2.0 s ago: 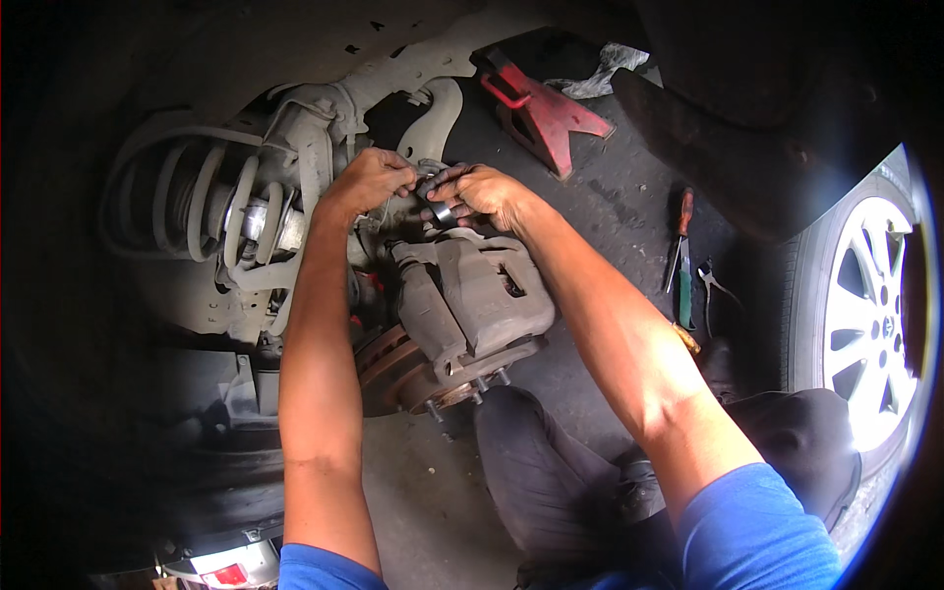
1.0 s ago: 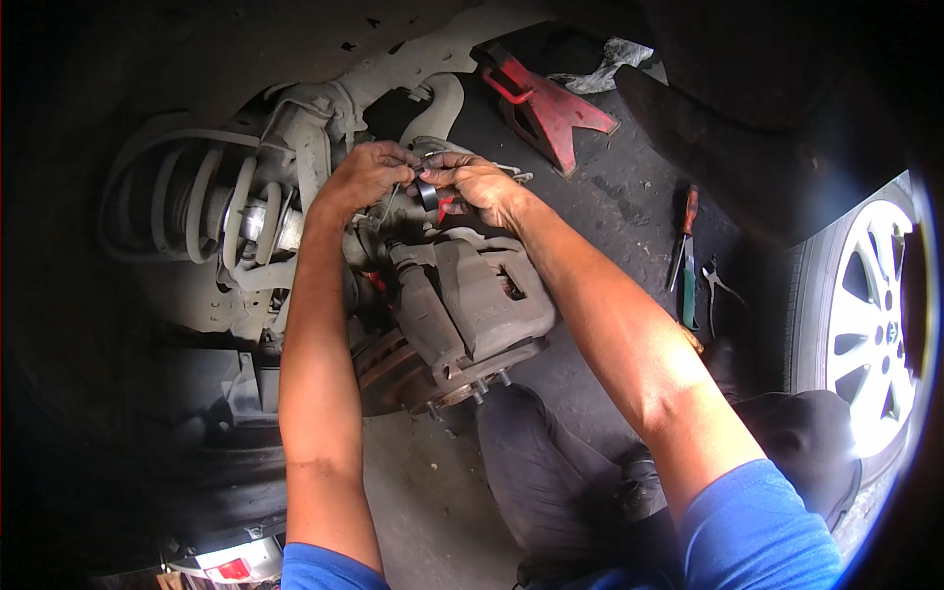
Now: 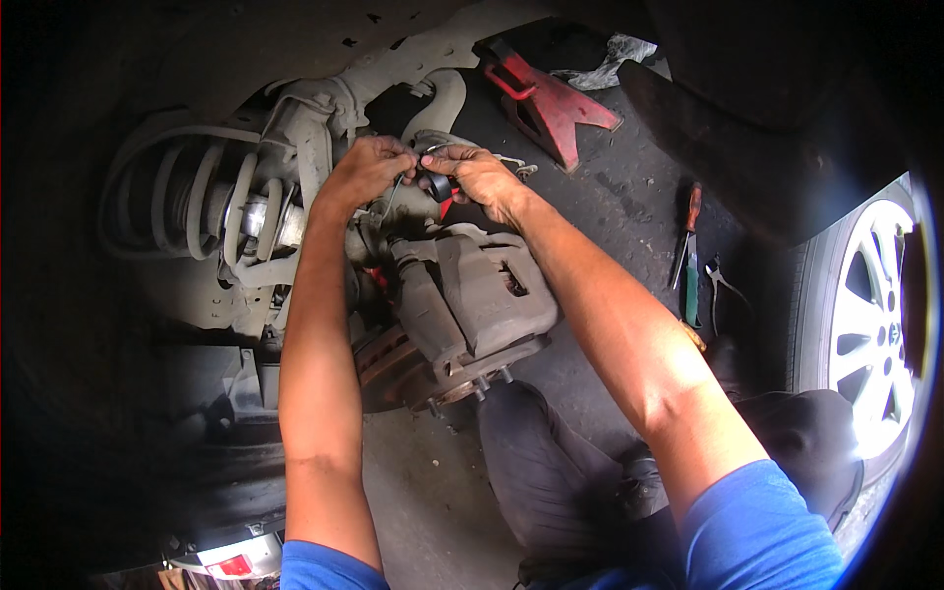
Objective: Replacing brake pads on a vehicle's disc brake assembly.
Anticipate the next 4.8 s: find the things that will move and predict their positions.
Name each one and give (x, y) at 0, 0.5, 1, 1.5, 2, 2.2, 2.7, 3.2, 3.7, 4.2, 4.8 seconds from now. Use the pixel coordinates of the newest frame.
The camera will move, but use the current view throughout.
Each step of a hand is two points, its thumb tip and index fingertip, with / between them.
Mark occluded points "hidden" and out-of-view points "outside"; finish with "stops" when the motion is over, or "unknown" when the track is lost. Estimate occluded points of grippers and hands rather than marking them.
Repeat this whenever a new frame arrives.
black electrical tape roll: (438, 186) (439, 186) (437, 184) (435, 180) (437, 180) (438, 179) (438, 180) (436, 183) (430, 183) (424, 178) (427, 169)
right hand: (421, 158)/(420, 166) (421, 158)/(421, 167) (420, 157)/(419, 163) (425, 155)/(421, 158) (425, 153)/(422, 157) (424, 151)/(421, 157) (424, 151)/(421, 155) (424, 159)/(421, 157) (422, 162)/(420, 162) (413, 157)/(421, 160) (413, 161)/(448, 160)

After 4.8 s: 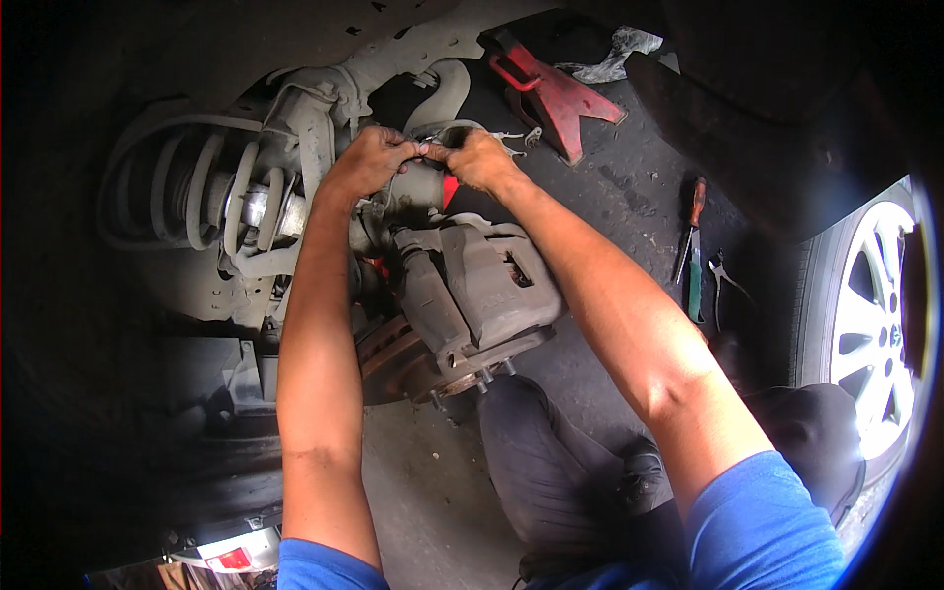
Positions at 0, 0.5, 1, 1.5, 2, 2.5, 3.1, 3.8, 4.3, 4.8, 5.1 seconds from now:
black electrical tape roll: (431, 159) (426, 154) (416, 150) (406, 148) (400, 138) (397, 129) (398, 114) (439, 123) (435, 126) (456, 167) (450, 173)
left hand: (421, 148)/(416, 157) (421, 147)/(417, 155) (408, 134)/(412, 145) (413, 135)/(401, 140) (411, 133)/(401, 128) (414, 131)/(401, 115) (412, 125)/(400, 106) (404, 127)/(411, 109) (419, 154)/(423, 158) (417, 155)/(417, 160) (418, 156)/(416, 163)
right hand: (416, 151)/(452, 151) (419, 147)/(440, 142) (418, 146)/(437, 137) (416, 149)/(431, 141) (421, 150)/(451, 150) (433, 155)/(452, 130) (430, 141)/(437, 138) (439, 134)/(429, 135) (445, 138)/(428, 131) (425, 137)/(427, 133) (423, 138)/(428, 137)

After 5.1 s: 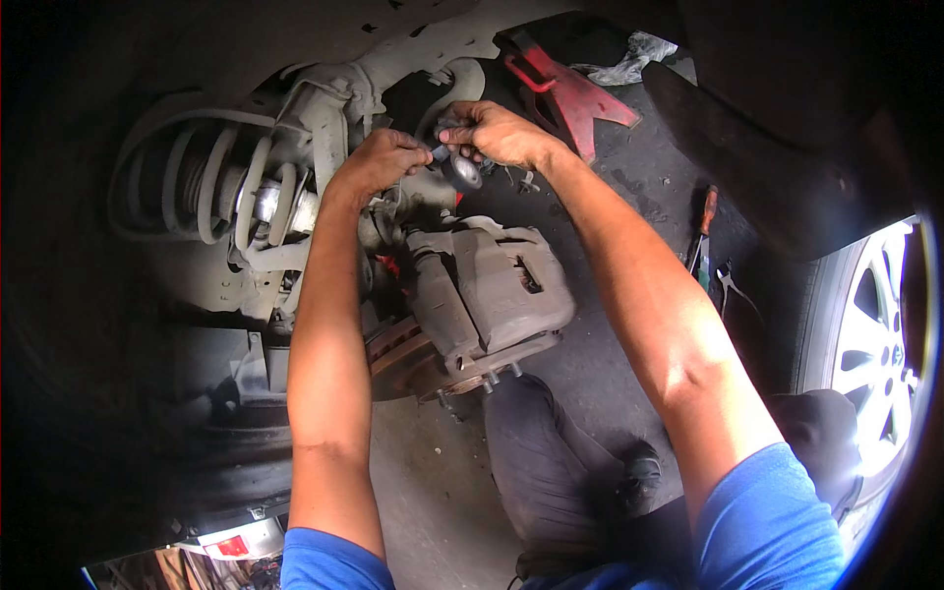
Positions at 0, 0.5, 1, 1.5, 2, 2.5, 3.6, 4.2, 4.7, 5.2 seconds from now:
black electrical tape roll: (463, 173) (444, 166) (448, 167) (455, 168) (452, 164) (451, 159) (444, 156) stops
left hand: (431, 155)/(429, 161) (424, 155)/(425, 164) (426, 154)/(425, 163) (429, 163)/(420, 167) (426, 150)/(425, 162) (434, 148)/(427, 162) (425, 153)/(424, 142) (421, 146)/(423, 151) stops

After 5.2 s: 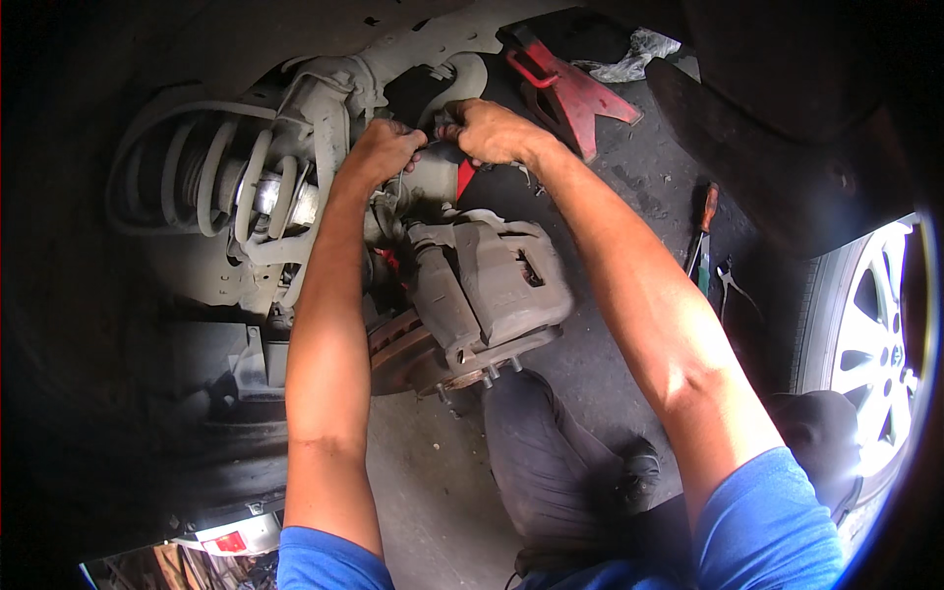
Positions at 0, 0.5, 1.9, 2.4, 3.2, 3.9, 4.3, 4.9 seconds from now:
black electrical tape roll: (441, 152) (442, 154) (418, 110) (426, 99) (428, 101) (444, 113) stops
left hand: (420, 137)/(420, 149) (427, 137)/(431, 146) (424, 112)/(416, 103) (424, 114)/(413, 101) (434, 119)/(410, 89) (441, 148)/(427, 130) (428, 135)/(430, 143) (422, 152)/(429, 147)
right hand: (440, 132)/(448, 128) (446, 151)/(449, 144) (446, 127)/(447, 115) (444, 117)/(449, 99) (425, 92)/(437, 103) (451, 101)/(447, 109) (464, 103)/(452, 108) (465, 103)/(456, 113)

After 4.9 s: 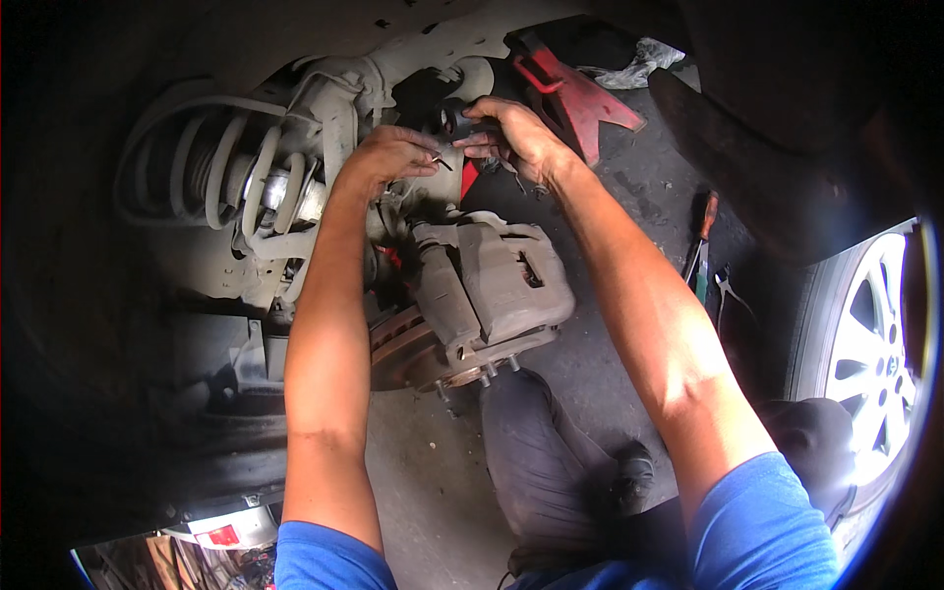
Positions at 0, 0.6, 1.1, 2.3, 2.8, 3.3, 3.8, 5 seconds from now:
black electrical tape roll: (456, 119) (456, 118) (455, 133) (464, 166) stops
left hand: (427, 154)/(434, 148) (437, 153)/(437, 150) (442, 151)/(443, 158) (444, 144)/(444, 144) stops
right hand: (471, 107)/(462, 116) (471, 107)/(459, 117) (476, 124)/(468, 129) (462, 146)/(462, 143) (453, 145)/(457, 142) (456, 148)/(461, 146) stops

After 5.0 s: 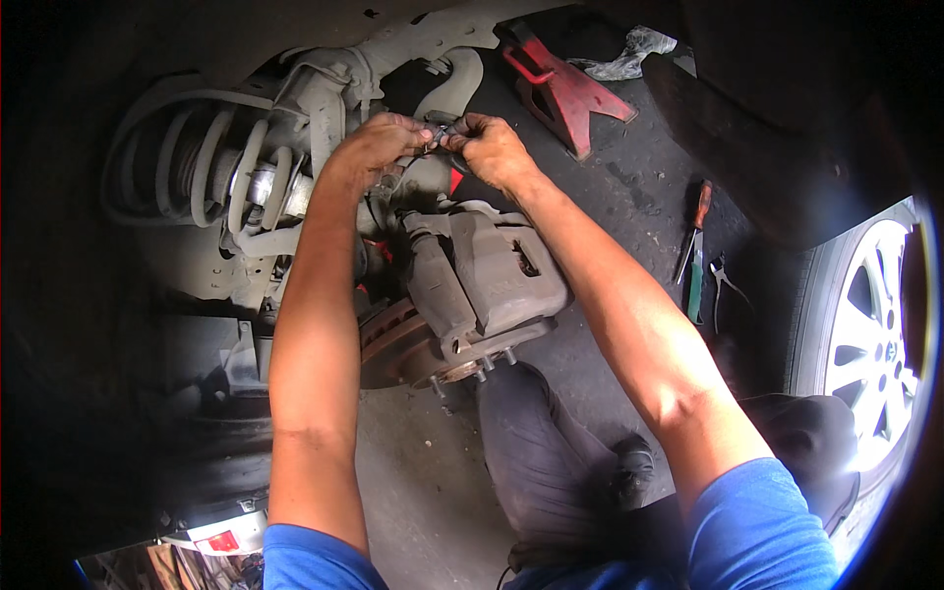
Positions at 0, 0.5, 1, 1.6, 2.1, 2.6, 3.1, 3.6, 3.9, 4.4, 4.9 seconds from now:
black electrical tape roll: (459, 159) (460, 156) (457, 154) (452, 152) (447, 148) (411, 95) (462, 143) (457, 152) stops
left hand: (438, 133)/(433, 137) (441, 138)/(435, 130) (434, 131)/(430, 123) (431, 129)/(435, 125) (432, 125)/(425, 131) (429, 110)/(411, 80) (425, 117)/(419, 129) (431, 135)/(422, 143) (432, 135)/(426, 139) (440, 128)/(430, 132) (431, 124)/(425, 136)
right hand: (443, 142)/(452, 141) (444, 139)/(454, 133) (444, 136)/(470, 130) (442, 132)/(442, 138) (440, 134)/(438, 139) (445, 116)/(436, 127) (451, 111)/(438, 124) (442, 129)/(435, 132) (439, 129)/(432, 129) (439, 125)/(433, 128) (433, 124)/(436, 132)

